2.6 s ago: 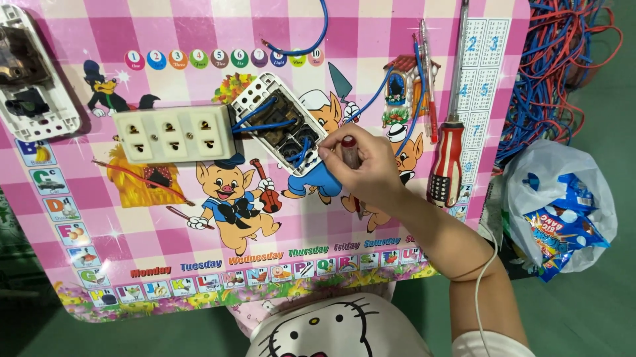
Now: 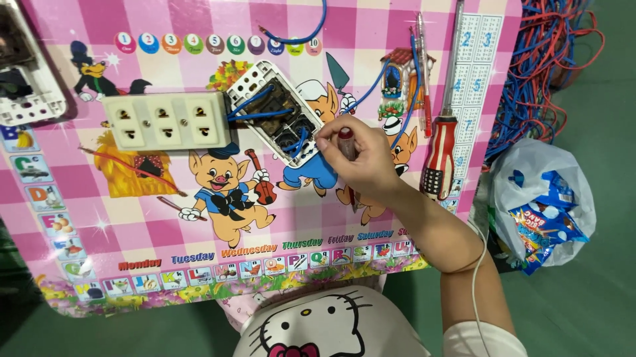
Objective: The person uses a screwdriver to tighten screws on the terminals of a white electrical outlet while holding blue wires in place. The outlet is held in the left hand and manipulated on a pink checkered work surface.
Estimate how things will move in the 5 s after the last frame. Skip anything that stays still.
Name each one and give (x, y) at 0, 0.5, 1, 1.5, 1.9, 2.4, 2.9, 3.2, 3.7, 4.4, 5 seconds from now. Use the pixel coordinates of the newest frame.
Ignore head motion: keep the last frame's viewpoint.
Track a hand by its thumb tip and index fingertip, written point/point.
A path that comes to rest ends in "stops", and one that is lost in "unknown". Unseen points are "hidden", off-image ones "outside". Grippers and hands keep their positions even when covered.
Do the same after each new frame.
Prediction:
white outlet with blue wires: (275, 113) (275, 113) (275, 113) (249, 111) (246, 162) (269, 166) (261, 143) (249, 138) (245, 137) (243, 134) (240, 132)
cream triple-socket power strip: (167, 121) (167, 121) (167, 121) (167, 121) (124, 135) (149, 131) (126, 135) (113, 128) (109, 131) (107, 133) (104, 136)
clear-handled red tester screwdriver: (348, 151) (350, 148) (367, 157) (364, 130) (372, 114) (370, 127) (367, 134) (362, 157) (358, 156) (352, 166) (367, 189)
right hand: (324, 141)/(321, 141) (327, 140)/(323, 140) (419, 114)/(359, 138) (371, 111)/(361, 116) (347, 116)/(357, 110) (350, 127)/(349, 119) (338, 132)/(352, 123) (331, 148)/(347, 147) (328, 147)/(345, 146) (316, 157)/(334, 148) (342, 163)/(339, 145)

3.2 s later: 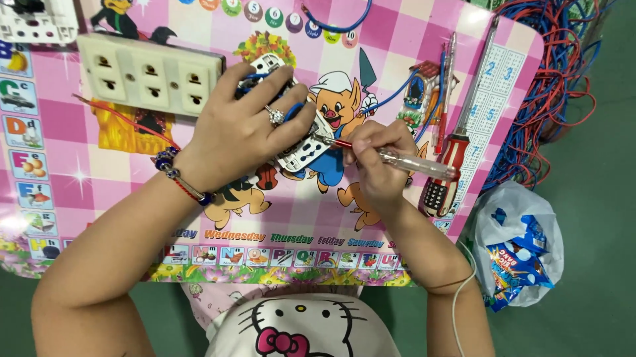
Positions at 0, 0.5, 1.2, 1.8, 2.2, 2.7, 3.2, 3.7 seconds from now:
white outlet with blue wires: (286, 115) (284, 113) (282, 110) (280, 107) (281, 109) (290, 125) (292, 129) (294, 129)
cream triple-socket power strip: (151, 75) (147, 77) (144, 79) (139, 82) (142, 80) (168, 75) (176, 80) (178, 82)
clear-handled red tester screwdriver: (388, 156) (384, 154) (377, 162) (389, 186) (373, 176) (343, 188) (338, 184) (331, 194)
left hand: (300, 111)/(309, 100) (298, 103)/(305, 92) (297, 99)/(302, 89) (295, 96)/(301, 87) (299, 103)/(305, 93) (321, 127)/(315, 121) (326, 136)/(320, 124) (311, 131)/(323, 119)
right hand: (359, 142)/(374, 144) (357, 141)/(373, 142) (342, 148)/(364, 142) (370, 157)/(370, 139) (345, 145)/(355, 136) (321, 143)/(336, 145) (316, 142)/(326, 140) (325, 151)/(331, 152)

